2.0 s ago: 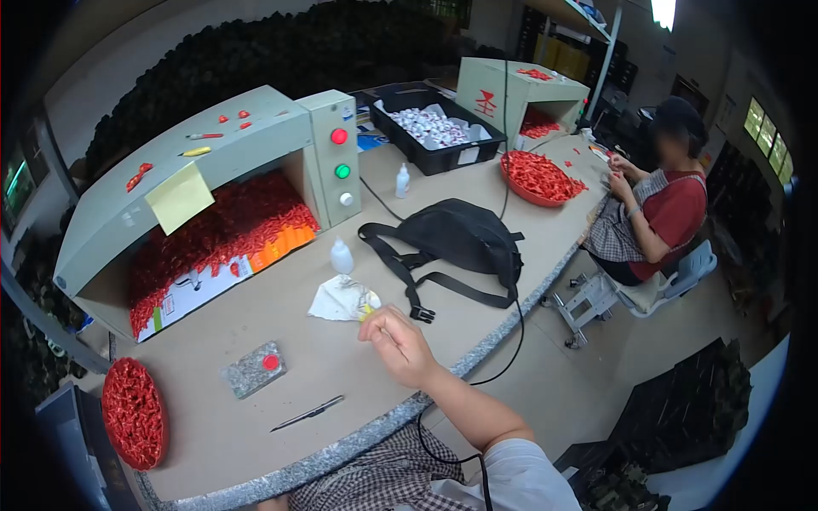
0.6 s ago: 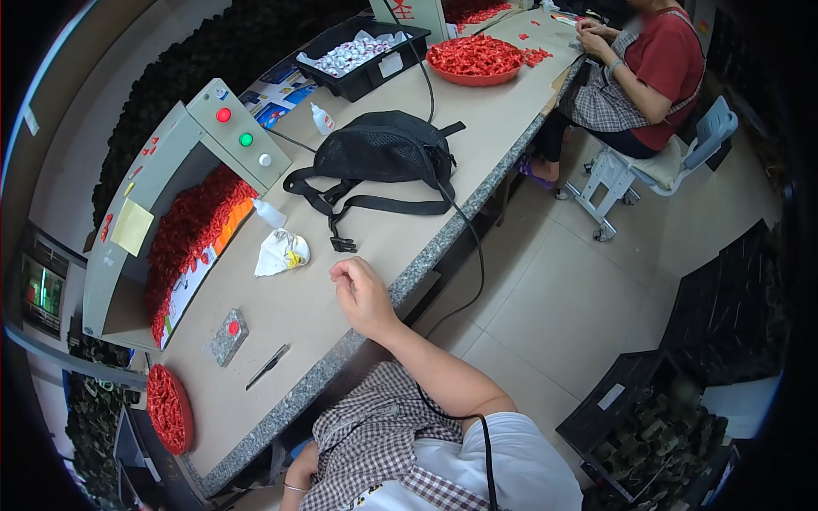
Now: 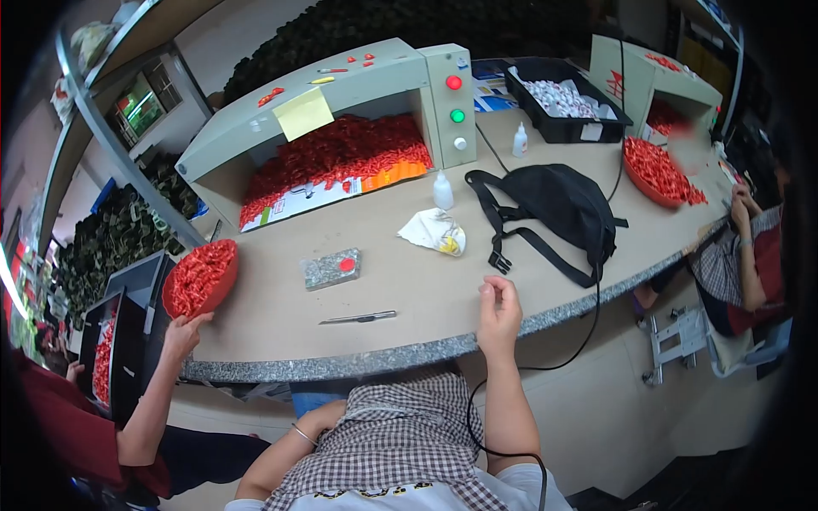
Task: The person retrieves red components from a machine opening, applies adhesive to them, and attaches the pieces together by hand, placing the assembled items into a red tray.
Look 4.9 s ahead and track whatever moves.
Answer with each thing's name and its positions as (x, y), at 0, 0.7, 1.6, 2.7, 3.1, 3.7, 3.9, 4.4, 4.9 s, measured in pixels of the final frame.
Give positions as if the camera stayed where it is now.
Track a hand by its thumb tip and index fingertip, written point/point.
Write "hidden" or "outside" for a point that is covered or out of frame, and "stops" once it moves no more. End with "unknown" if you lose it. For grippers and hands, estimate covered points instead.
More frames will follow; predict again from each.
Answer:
left hand: (358, 425)/(365, 410) (354, 408)/(358, 404) (288, 397)/(284, 390) (252, 292)/(256, 281) unknown
right hand: (486, 287)/(486, 282) (486, 286)/(487, 280) (443, 427)/(448, 438) (443, 359)/(443, 365) unknown

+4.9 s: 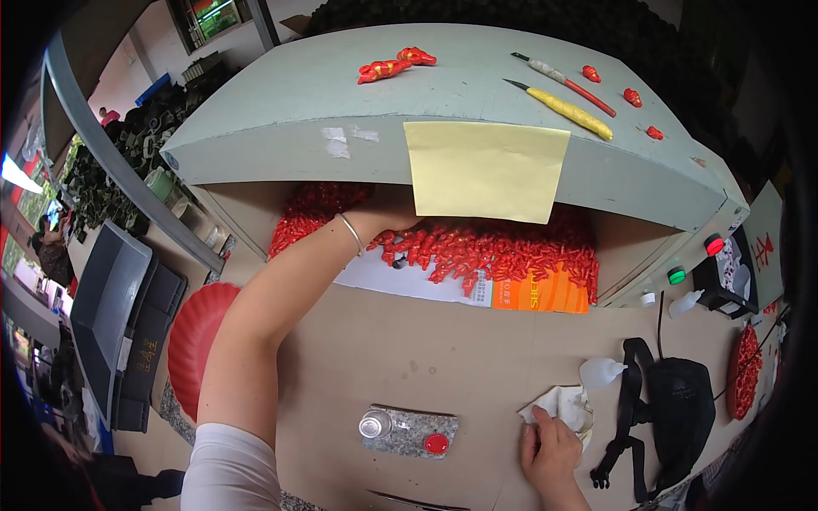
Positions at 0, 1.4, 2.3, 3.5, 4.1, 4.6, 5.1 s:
red plastic toy body: hidden hidden (298, 413) (305, 418) (310, 419) (319, 447) (374, 488)
small red plastic toy limb: hidden hidden hidden hidden hidden (486, 451) (392, 495)
left hand: (446, 202)/(445, 185) (438, 282)/(435, 261) (293, 415)/(307, 396) (301, 422)/(309, 401) (305, 422)/(315, 402) (319, 459)/(327, 434) (371, 499)/(387, 493)
right hand: (530, 429)/(537, 413) (527, 435)/(536, 417) (350, 319)/(332, 305) (516, 316)/(511, 310) (516, 280)/(516, 260) (479, 459)/(483, 446) (395, 501)/(392, 496)

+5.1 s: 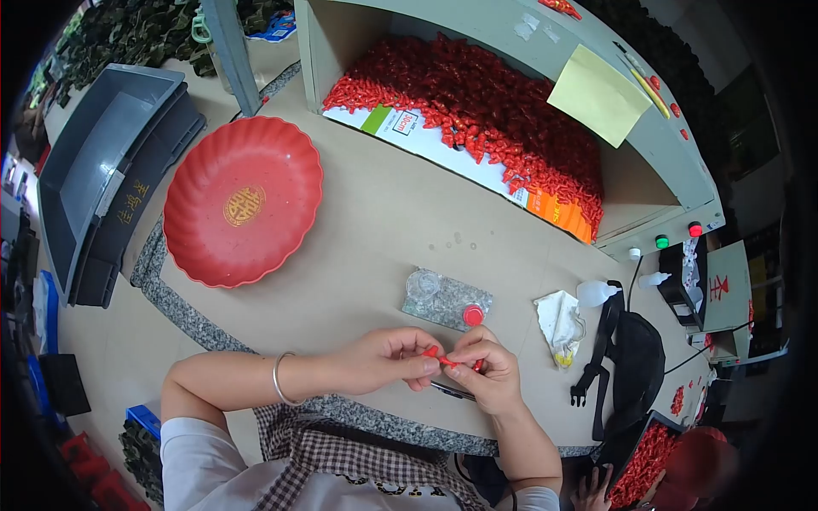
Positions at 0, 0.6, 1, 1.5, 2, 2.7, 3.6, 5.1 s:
red plastic toy body: (431, 353) (405, 315) (412, 348) (409, 356) (414, 349) (421, 333) (420, 328) (423, 336)
small red plastic toy limb: (447, 362) (409, 394) (438, 380) (435, 364) (469, 358) (482, 321) (478, 319) (438, 348)
small red plastic toy limb: (478, 365) (474, 373) (472, 378) (469, 385) hidden hidden hidden hidden
left hand: (430, 366)/(441, 360) (408, 320)/(415, 327) (420, 357)/(430, 355) (425, 365)/(432, 366) (421, 358)/(438, 350) (417, 338)/(431, 331) (417, 331)/(428, 331) (417, 344)/(431, 331)
right hand: (448, 370)/(450, 361) (438, 399)/(429, 391) (437, 388)/(439, 373) (434, 377)/(440, 358) (474, 364)/(477, 355) (499, 345)/(492, 323) (497, 348)/(486, 323) (446, 358)/(450, 353)

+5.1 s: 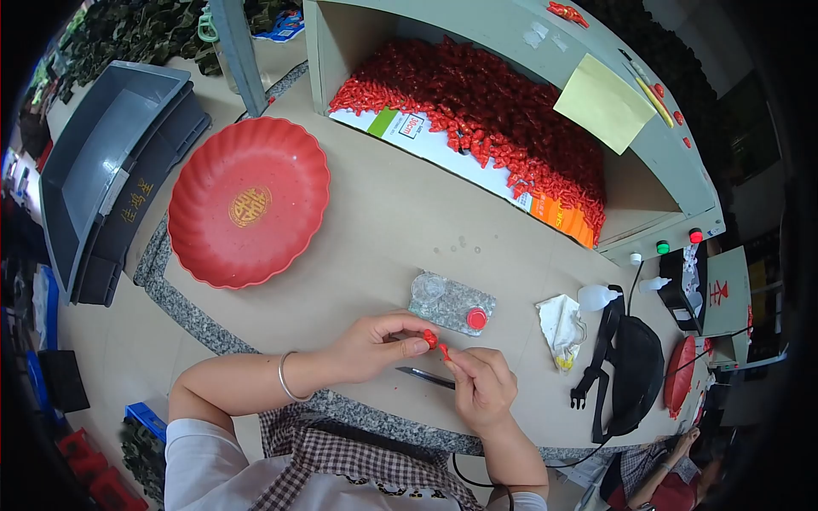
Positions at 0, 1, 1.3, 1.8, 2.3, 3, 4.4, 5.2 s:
small red plastic toy limb: (444, 350) (464, 349) (469, 347) (453, 357) (481, 346) (485, 324) (469, 353) (433, 355)
right hand: (450, 360)/(455, 355) (470, 356)/(469, 351) (480, 350)/(473, 345) (460, 362)/(463, 357) (487, 353)/(491, 347) (505, 354)/(496, 330) (473, 359)/(478, 350) (439, 359)/(440, 351)

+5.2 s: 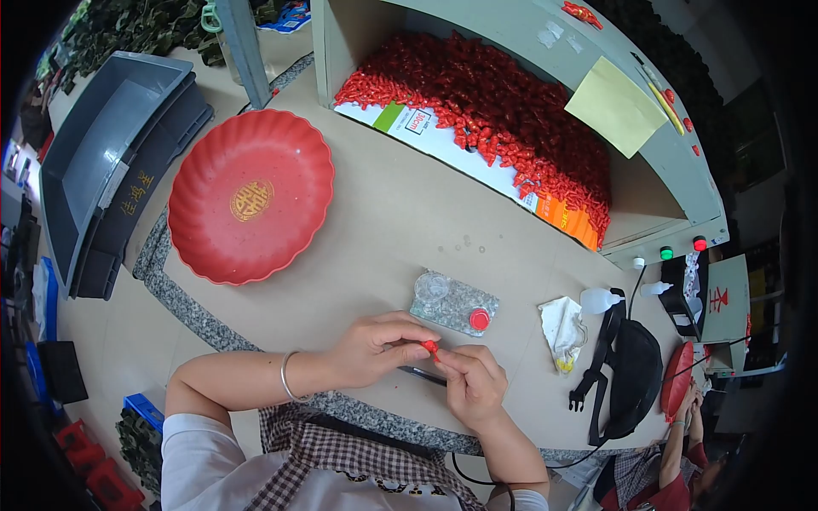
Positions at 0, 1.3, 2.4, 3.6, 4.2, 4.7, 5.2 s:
red plastic toy body: (428, 346) (427, 347) (425, 339) (417, 359) (410, 363) (406, 356) (408, 352)
small red plastic toy limb: (436, 356) (436, 354) (434, 347) (428, 361) (422, 367) (417, 355) (419, 354)
small red plastic toy limb: hidden hidden hidden hidden (439, 384) (442, 371) (487, 360)
left hand: (420, 354)/(435, 341) (421, 355)/(432, 337) (419, 350)/(428, 332) (434, 369)/(450, 365) (431, 377)/(441, 379) (429, 374)/(436, 364) (424, 364)/(437, 354)
right hand: (441, 361)/(443, 353) (439, 358)/(441, 352) (437, 352)/(439, 346) (460, 375)/(456, 343) (427, 383)/(430, 355) (445, 372)/(452, 366) (497, 359)/(488, 372)

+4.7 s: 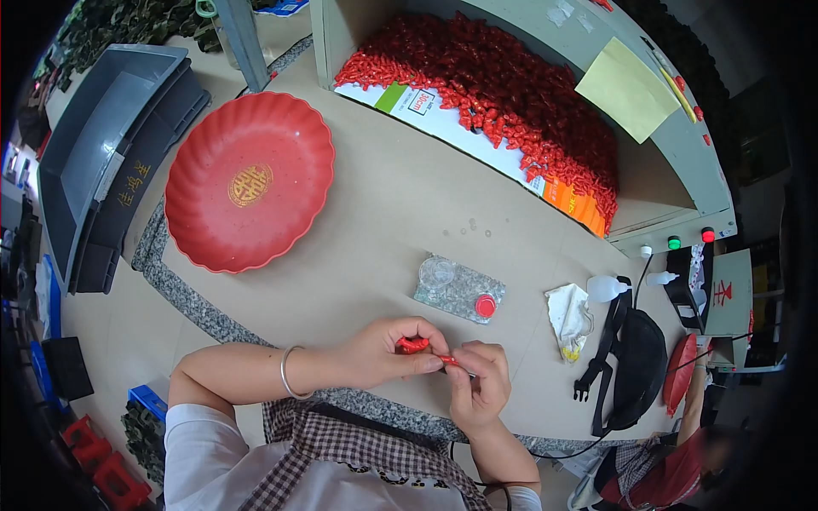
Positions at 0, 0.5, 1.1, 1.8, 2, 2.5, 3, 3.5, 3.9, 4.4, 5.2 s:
red plastic toy body: (410, 345) (412, 341) (421, 330) (424, 335) (424, 335) (428, 333) (431, 335) (435, 341) (436, 343) (437, 345) (433, 338)
small red plastic toy limb: (447, 360) (494, 349) (497, 311) (494, 310) (496, 310) (498, 308) (511, 330) (447, 357) (442, 355) (439, 356) (437, 347)
left hand: (434, 364)/(441, 353) (429, 354)/(442, 342) (429, 344)/(439, 335) (428, 350)/(437, 339) (428, 351)/(438, 340) (428, 344)/(439, 334) (427, 334)/(446, 325) (428, 340)/(448, 332) (429, 345)/(448, 336) (426, 346)/(443, 338) (425, 342)/(440, 332)
right hand: (451, 362)/(457, 356) (504, 348)/(494, 361) (509, 300)/(503, 327) (506, 298)/(500, 325) (508, 297)/(501, 324) (512, 296)/(505, 323) (513, 329)/(511, 339) (441, 368)/(457, 360) (436, 366)/(452, 358) (434, 362)/(451, 359) (429, 356)/(447, 348)

